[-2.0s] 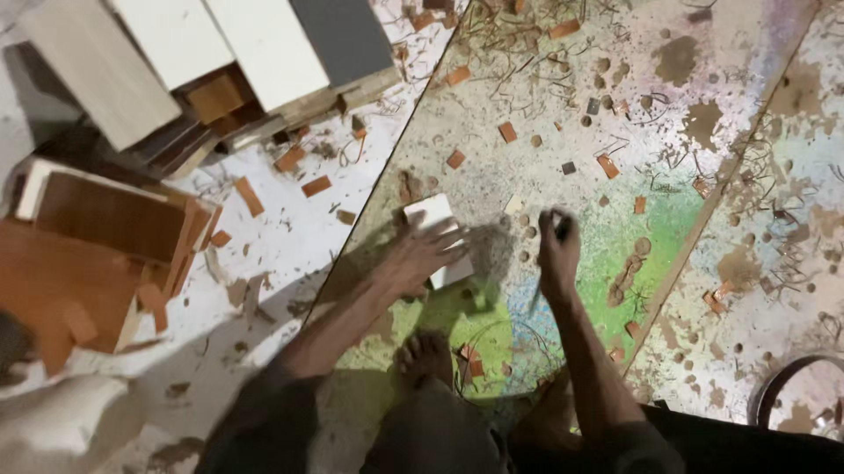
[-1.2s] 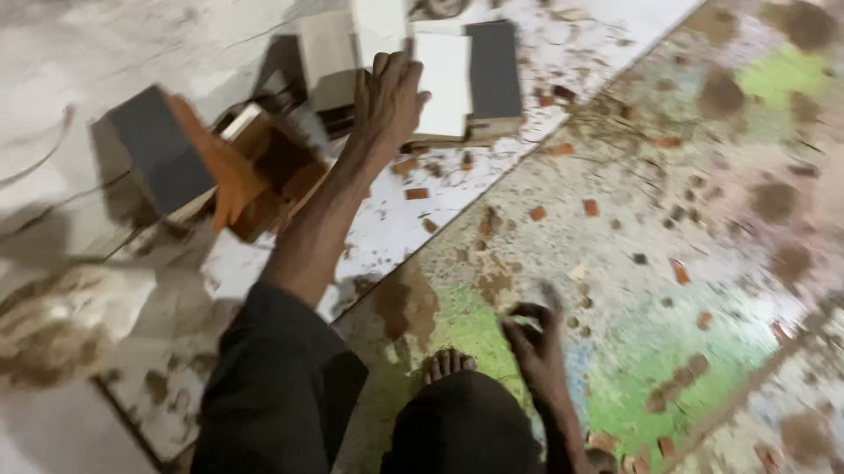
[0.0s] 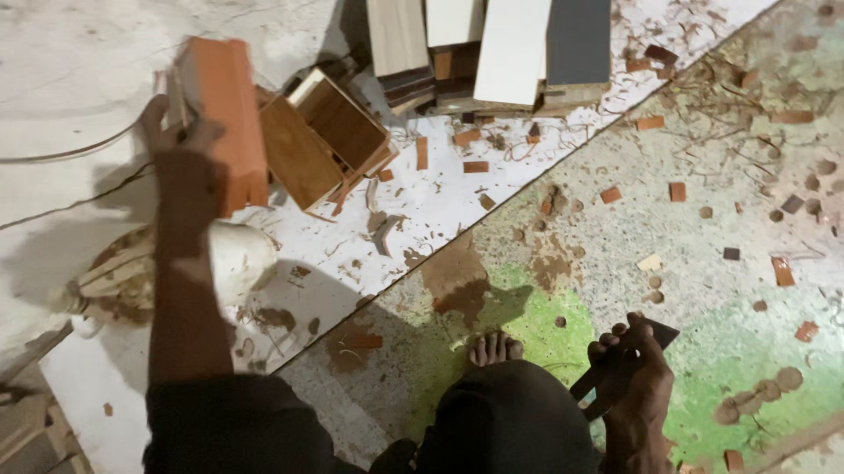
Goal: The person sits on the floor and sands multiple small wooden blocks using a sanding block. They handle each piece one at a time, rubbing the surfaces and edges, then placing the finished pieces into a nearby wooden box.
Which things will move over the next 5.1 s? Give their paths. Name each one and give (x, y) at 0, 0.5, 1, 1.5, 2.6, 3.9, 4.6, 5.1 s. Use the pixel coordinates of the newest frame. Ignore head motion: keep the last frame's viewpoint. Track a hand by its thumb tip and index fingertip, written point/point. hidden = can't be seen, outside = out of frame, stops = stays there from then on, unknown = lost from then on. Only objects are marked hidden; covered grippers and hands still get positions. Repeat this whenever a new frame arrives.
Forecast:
dark slotted metal blade: (624, 371) (590, 372) (577, 349) (575, 288) (609, 358) (699, 367) (578, 291) (744, 352)
dark grey laminated block: (195, 116) (448, 172) (439, 216) (481, 291) (509, 309) (517, 301) (528, 314) (526, 298)
left hand: (220, 136)/(176, 101) (458, 198)/(428, 153) (447, 212)/(422, 189) (471, 284)/(490, 271) (550, 302)/(560, 291) (536, 296)/(544, 275) (532, 295)/(532, 287) (560, 323)/(554, 271)
right hand: (640, 323)/(630, 317) (616, 325)/(612, 323) (597, 312)/(596, 305) (567, 273)/(588, 255) (606, 380)/(616, 347) (719, 379)/(719, 373) (591, 300)/(583, 298) (738, 354)/(753, 349)

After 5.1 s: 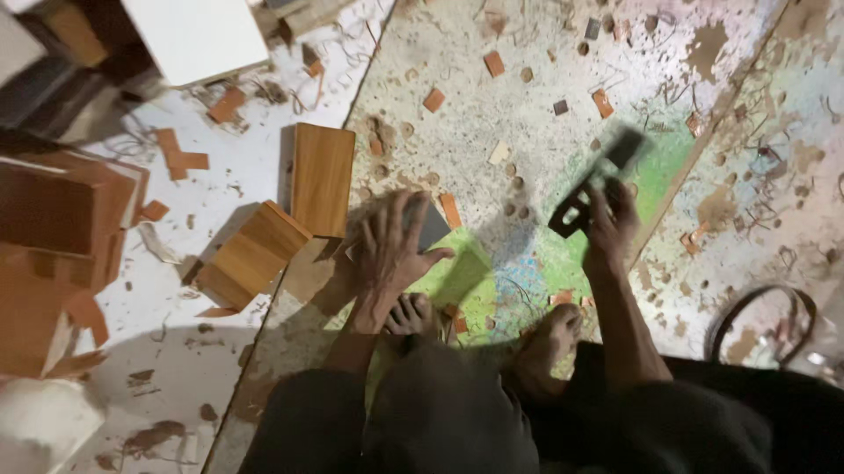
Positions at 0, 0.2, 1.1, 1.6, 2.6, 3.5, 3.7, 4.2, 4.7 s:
dark slotted metal blade: (597, 182) (538, 199) (574, 184) (676, 3) (544, 161) (505, 221) (512, 203) (499, 143) (503, 246)
dark grey laminated block: (406, 229) (371, 224) (478, 148) (471, 147) (467, 159) (452, 218) (454, 223) (445, 228) (417, 210)
left hand: (449, 243)/(419, 197) (414, 229)/(358, 181) (259, 231)/(248, 219) (464, 185)/(457, 153) (457, 167)/(461, 165) (436, 174)/(443, 159) (436, 175)/(446, 157) (437, 185)/(431, 181) (418, 178)/(428, 162)
right hand: (594, 187)/(602, 174) (526, 233)/(538, 206) (571, 161)/(572, 147) (666, 78)/(663, 76) (554, 210)/(552, 194) (448, 202)/(474, 183) (447, 189)/(465, 159) (451, 186)/(434, 167) (443, 225)/(460, 196)

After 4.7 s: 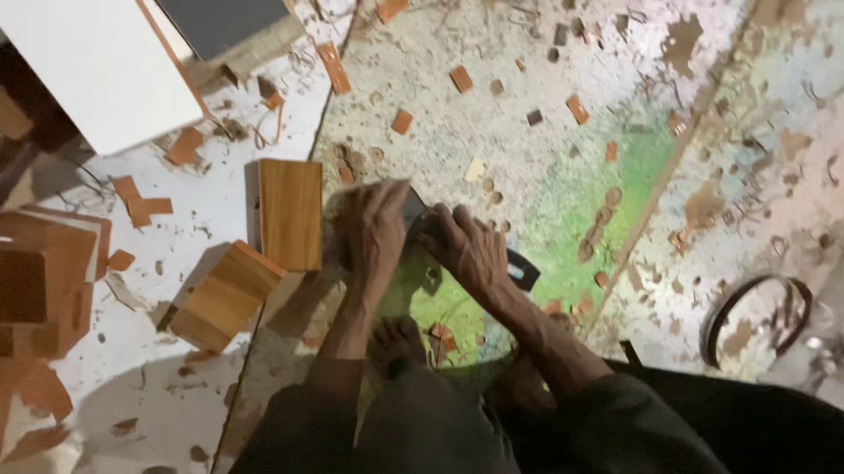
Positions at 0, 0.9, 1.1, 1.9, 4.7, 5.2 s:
dark slotted metal blade: (485, 257) (469, 180) (484, 248) (496, 203) (460, 219) (461, 318)
dark grey laminated block: (396, 226) (385, 243) (379, 259) (424, 242) hidden hidden
left hand: (394, 193)/(404, 177) (397, 217)/(389, 211) (356, 236)/(335, 218) (404, 199)/(417, 176) unknown
right hand: (423, 240)/(438, 209) (420, 219)/(403, 206) (420, 262)/(425, 234) (422, 206)/(431, 177) (413, 186)/(410, 158) (422, 282)/(418, 247)

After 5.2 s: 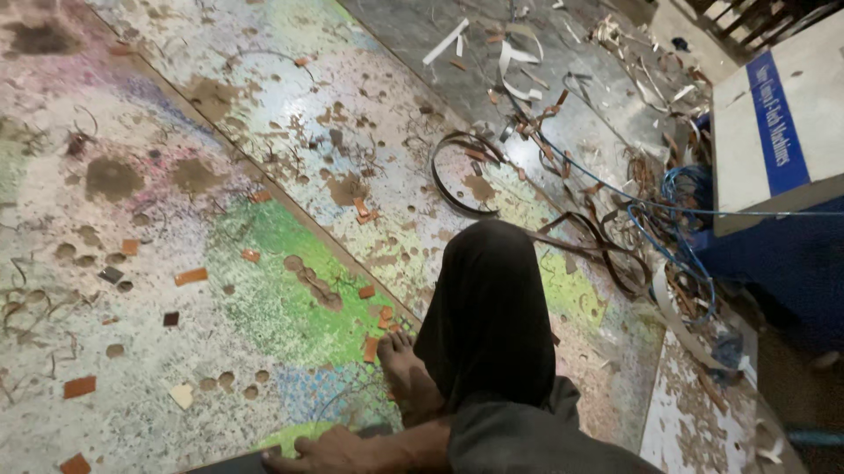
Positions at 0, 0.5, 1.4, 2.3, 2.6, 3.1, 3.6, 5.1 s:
dark slotted metal blade: (359, 436) (224, 400) (207, 388) (325, 429) (271, 421) (258, 410) (248, 390) (258, 415)
dark grey laminated block: hidden outside (182, 458) outside outside outside (237, 472) outside
right hand: (300, 469)/(258, 463) (215, 385)/(223, 376) (230, 436)/(235, 422) (292, 464)/(267, 435) (192, 466)/(174, 448) outside/(183, 454) (203, 467)/(200, 437) outside/(194, 458)

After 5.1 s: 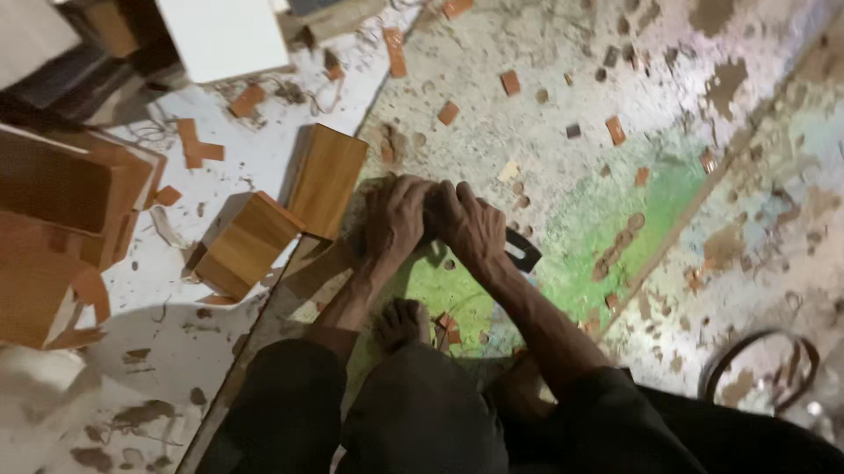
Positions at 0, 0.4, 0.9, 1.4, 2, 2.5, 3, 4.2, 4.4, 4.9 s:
dark slotted metal blade: (491, 237) (501, 251) (500, 294) (496, 312) (497, 205) (438, 288) (439, 282) (466, 146) (483, 242) (489, 261)
dark grey laminated block: (419, 217) (400, 237) (395, 254) (422, 244) (426, 254) (425, 254) (413, 281) outside stops
brown wood-grain block: (326, 182) (326, 182) (326, 182) (326, 182) (326, 182) (326, 182) (326, 182) (326, 182) (326, 165) (382, 202)
left hand: (418, 202)/(426, 191) (428, 236)/(434, 226) (385, 223)/(364, 198) (420, 207)/(436, 195) (410, 205)/(415, 183) (414, 213)/(408, 199) (396, 238)/(390, 234) (299, 92)/(245, 44) (352, 189)/(315, 144) (412, 207)/(351, 181)
right hand: (431, 211)/(446, 193) (436, 243)/(444, 210) (437, 284)/(447, 250) (438, 277)/(459, 262) (426, 198)/(440, 179) (422, 292)/(448, 256) (423, 283)/(442, 249) (444, 104)/(451, 63) (466, 201)/(486, 180) (508, 216)/(508, 192)

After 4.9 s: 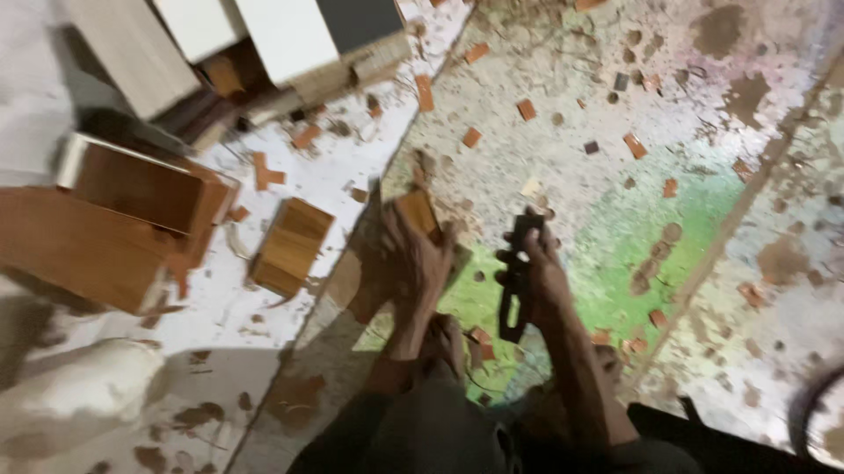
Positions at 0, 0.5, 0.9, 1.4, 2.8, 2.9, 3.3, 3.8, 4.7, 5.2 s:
dark slotted metal blade: (520, 276) (512, 357) (510, 284) (491, 261) (506, 244) (585, 233) (602, 273) (537, 248) (510, 180) (534, 198)
brown wood-grain block: (417, 224) (435, 279) (445, 275) (450, 279) (447, 263) (447, 263) (430, 226) (431, 221) (452, 213) (455, 206)
left hand: (445, 229)/(390, 207) (467, 266)/(478, 245) (454, 265)/(449, 256) (458, 286)/(448, 264) (451, 255)/(445, 246) (464, 264)/(448, 241) (446, 266)/(393, 216) (421, 262)/(421, 249) (460, 264)/(447, 218) (404, 193)/(406, 182)
right hand: (534, 229)/(535, 211) (507, 361)/(509, 339) (523, 307)/(518, 281) (513, 257)/(516, 264) (516, 244)/(517, 231) (593, 234)/(589, 227) (604, 268)/(581, 247) (526, 243)/(540, 244) (483, 207)/(487, 201) (568, 230)/(567, 227)

